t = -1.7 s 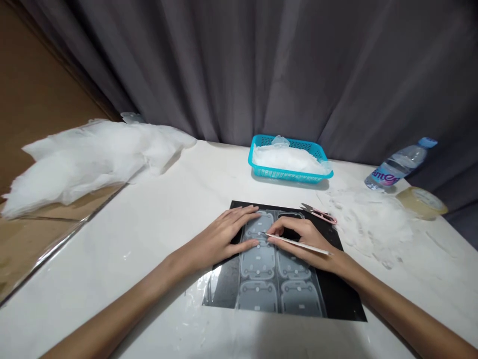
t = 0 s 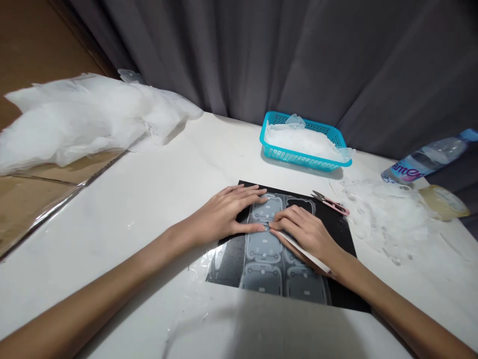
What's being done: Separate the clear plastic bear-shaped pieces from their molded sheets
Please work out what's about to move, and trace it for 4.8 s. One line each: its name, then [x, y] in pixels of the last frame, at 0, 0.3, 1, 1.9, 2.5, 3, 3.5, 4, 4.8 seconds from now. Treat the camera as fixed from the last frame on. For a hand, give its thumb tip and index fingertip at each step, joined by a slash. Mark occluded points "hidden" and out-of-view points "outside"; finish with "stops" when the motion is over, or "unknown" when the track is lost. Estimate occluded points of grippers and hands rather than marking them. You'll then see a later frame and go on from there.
white tweezers: [302, 251] [302, 256] [311, 262] [313, 234] [309, 247] [319, 257] [311, 250] [307, 249] [320, 244]
clear plastic bear-shaped piece: [267, 208] [267, 208] [267, 204] [270, 201] [270, 199] [269, 202] stops
left hand: [264, 230]/[269, 202] [265, 231]/[269, 202] [273, 220]/[256, 225] [270, 224]/[250, 226] [277, 218]/[269, 213] [274, 220]/[272, 210] [276, 220]/[275, 215] [285, 214]/[269, 226] [284, 218]/[275, 222]
right hand: [275, 229]/[274, 231] [274, 231]/[274, 232] [278, 227]/[269, 216] [289, 211]/[280, 205] [280, 228]/[272, 214] [293, 228]/[280, 221] [287, 224]/[284, 216] [284, 226]/[284, 215] [291, 224]/[287, 225]

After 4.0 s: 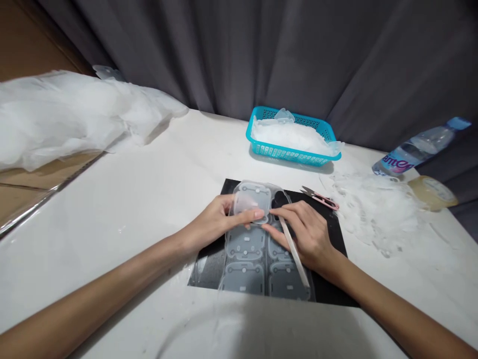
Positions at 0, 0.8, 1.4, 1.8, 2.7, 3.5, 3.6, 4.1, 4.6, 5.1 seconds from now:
white tweezers: [293, 249] [306, 244] [305, 245] [306, 229] [309, 229] [306, 242] [306, 240] [304, 247] [308, 229] [318, 261]
clear plastic bear-shaped piece: [252, 200] [252, 203] [255, 204] [256, 210] [251, 223] [253, 230] [253, 230] [253, 232] [249, 244] [260, 235]
left hand: [268, 215]/[254, 227] [268, 218]/[261, 223] [271, 218]/[264, 221] [268, 225]/[264, 223] [260, 228]/[251, 231] [271, 233]/[265, 231] [271, 233]/[264, 234] [270, 235]/[260, 240] [264, 257]/[249, 259] [269, 232]/[266, 243]
right hand: [270, 226]/[269, 215] [277, 224]/[273, 225] [278, 218]/[278, 225] [280, 214]/[280, 217] [281, 206]/[277, 212] [273, 228]/[268, 228] [273, 229]/[270, 231] [272, 232]/[271, 236] [283, 210]/[278, 211] [300, 216]/[280, 214]

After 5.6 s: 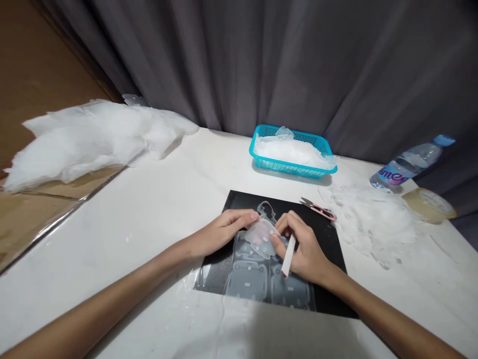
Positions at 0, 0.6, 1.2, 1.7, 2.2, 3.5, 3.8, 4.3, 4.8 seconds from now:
white tweezers: [289, 254] [284, 259] [304, 259] [283, 275] [306, 249] [302, 265] [301, 270] [300, 212] [271, 218]
clear plastic bear-shaped piece: [261, 236] [261, 242] [273, 234] [269, 241] [277, 232] [264, 231] [260, 239] [262, 243] [264, 245]
left hand: [258, 214]/[257, 234] [266, 220]/[264, 234] [261, 210]/[260, 222] [258, 209]/[255, 220] [267, 224]/[260, 211] [262, 226]/[262, 224] [270, 233]/[266, 224] [271, 233]/[266, 233] [269, 232]/[265, 239]
right hand: [274, 234]/[281, 241] [270, 231]/[271, 236] [286, 228]/[289, 232] [273, 241]/[269, 247] [283, 220]/[282, 221] [280, 232]/[275, 240] [278, 239]/[281, 252] [285, 215]/[286, 218] [307, 207]/[311, 201]

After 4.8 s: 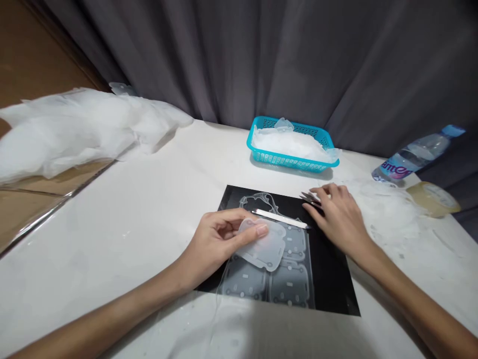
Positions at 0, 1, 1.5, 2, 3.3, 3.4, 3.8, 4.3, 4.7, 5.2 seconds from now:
pink thread snips: [312, 200] [288, 224] [282, 230] [281, 233] [280, 235] [280, 235] [279, 235] [278, 234] [278, 235] [304, 192]
clear plastic bear-shaped piece: [262, 243] [265, 246] [265, 250] [267, 252] [267, 253] [267, 253] [266, 255] [267, 256] [268, 256] [266, 249]
left hand: [268, 230]/[264, 237] [271, 237]/[270, 243] [270, 240]/[268, 248] [269, 243]/[270, 248] [268, 248]/[273, 250] [268, 248]/[273, 250] [269, 250]/[274, 252] [269, 250]/[273, 254] [269, 248]/[274, 252] [271, 240]/[270, 243]
right hand: [307, 202]/[311, 196] [291, 228]/[272, 222] [290, 234]/[270, 222] [288, 237]/[269, 224] [288, 242]/[270, 224] [287, 242]/[269, 225] [287, 243]/[270, 223] [285, 242]/[267, 228] [286, 239]/[267, 227] [305, 195]/[297, 191]

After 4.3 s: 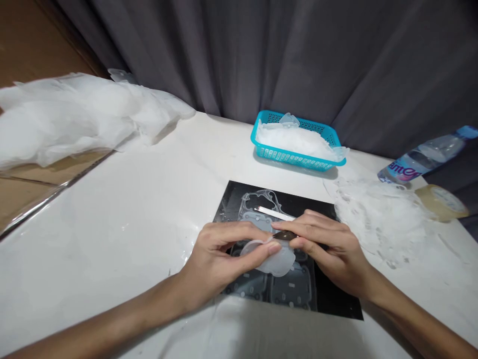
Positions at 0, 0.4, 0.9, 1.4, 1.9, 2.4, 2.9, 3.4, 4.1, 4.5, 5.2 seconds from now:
white tweezers: [276, 214] [276, 214] [276, 214] [276, 214] [276, 214] [276, 214] [276, 214] [276, 214] [318, 197] [390, 192] [346, 233]
pink thread snips: [286, 235] [287, 236] [310, 190] [316, 188] [316, 187] [316, 187] [331, 192] stops
clear molded plastic sheet: [270, 278] [270, 278] [270, 278] [270, 278] [270, 278] [270, 278] [270, 278] [273, 258] [267, 251] [260, 253] [259, 252]
clear plastic bear-shaped piece: [271, 256] [272, 257] [270, 249] [266, 241] [267, 243] [268, 244] [265, 239] hidden hidden hidden hidden
clear plastic bear-shaped piece: [302, 244] [302, 244] [302, 244] [302, 244] [302, 244] [302, 244] [302, 244] [302, 244] [293, 233] [286, 215] [283, 209]
left hand: [273, 250]/[278, 255] [273, 248]/[279, 253] [275, 239]/[275, 243] [272, 229]/[269, 216] [271, 232]/[263, 221] [273, 234]/[268, 225] [269, 226]/[255, 218] [277, 270]/[280, 218] [271, 254]/[274, 200] [268, 223]/[264, 183] [286, 236]/[289, 210]
right hand: [290, 242]/[272, 227] [291, 239]/[272, 226] [310, 194]/[302, 189] [315, 192]/[313, 183] [316, 192]/[313, 183] [315, 192]/[313, 184] [277, 231]/[266, 220] [423, 166]/[437, 174] [310, 208]/[314, 213] [340, 186]/[329, 187] [295, 229]/[291, 229]

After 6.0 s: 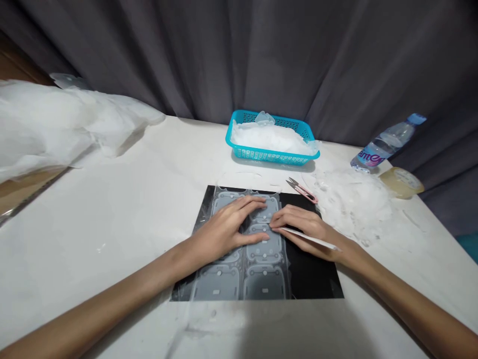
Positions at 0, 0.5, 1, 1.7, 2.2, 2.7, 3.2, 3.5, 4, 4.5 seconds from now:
white tweezers: [306, 237] [295, 250] [297, 238] [310, 214] [312, 227] [300, 240] [300, 245] [301, 249] [301, 232] [281, 217]
clear plastic bear-shaped piece: [264, 210] [264, 210] [262, 208] [262, 204] [260, 206] [260, 206] [266, 208] [250, 192] [255, 196] [248, 196]
left hand: [268, 237]/[269, 208] [268, 237]/[267, 197] [268, 237]/[261, 188] [268, 224]/[263, 194] [265, 205]/[262, 208] [272, 209]/[273, 211] [277, 209]/[273, 212] [250, 175]/[247, 184] [260, 187]/[251, 186] [264, 194]/[261, 200]
right hand: [279, 234]/[270, 234] [274, 233]/[262, 221] [274, 223]/[263, 217] [277, 205]/[266, 204] [281, 207]/[276, 211] [276, 215]/[272, 216] [281, 214]/[277, 221] [286, 213]/[284, 225] [291, 201]/[280, 189] [266, 201]/[263, 201]

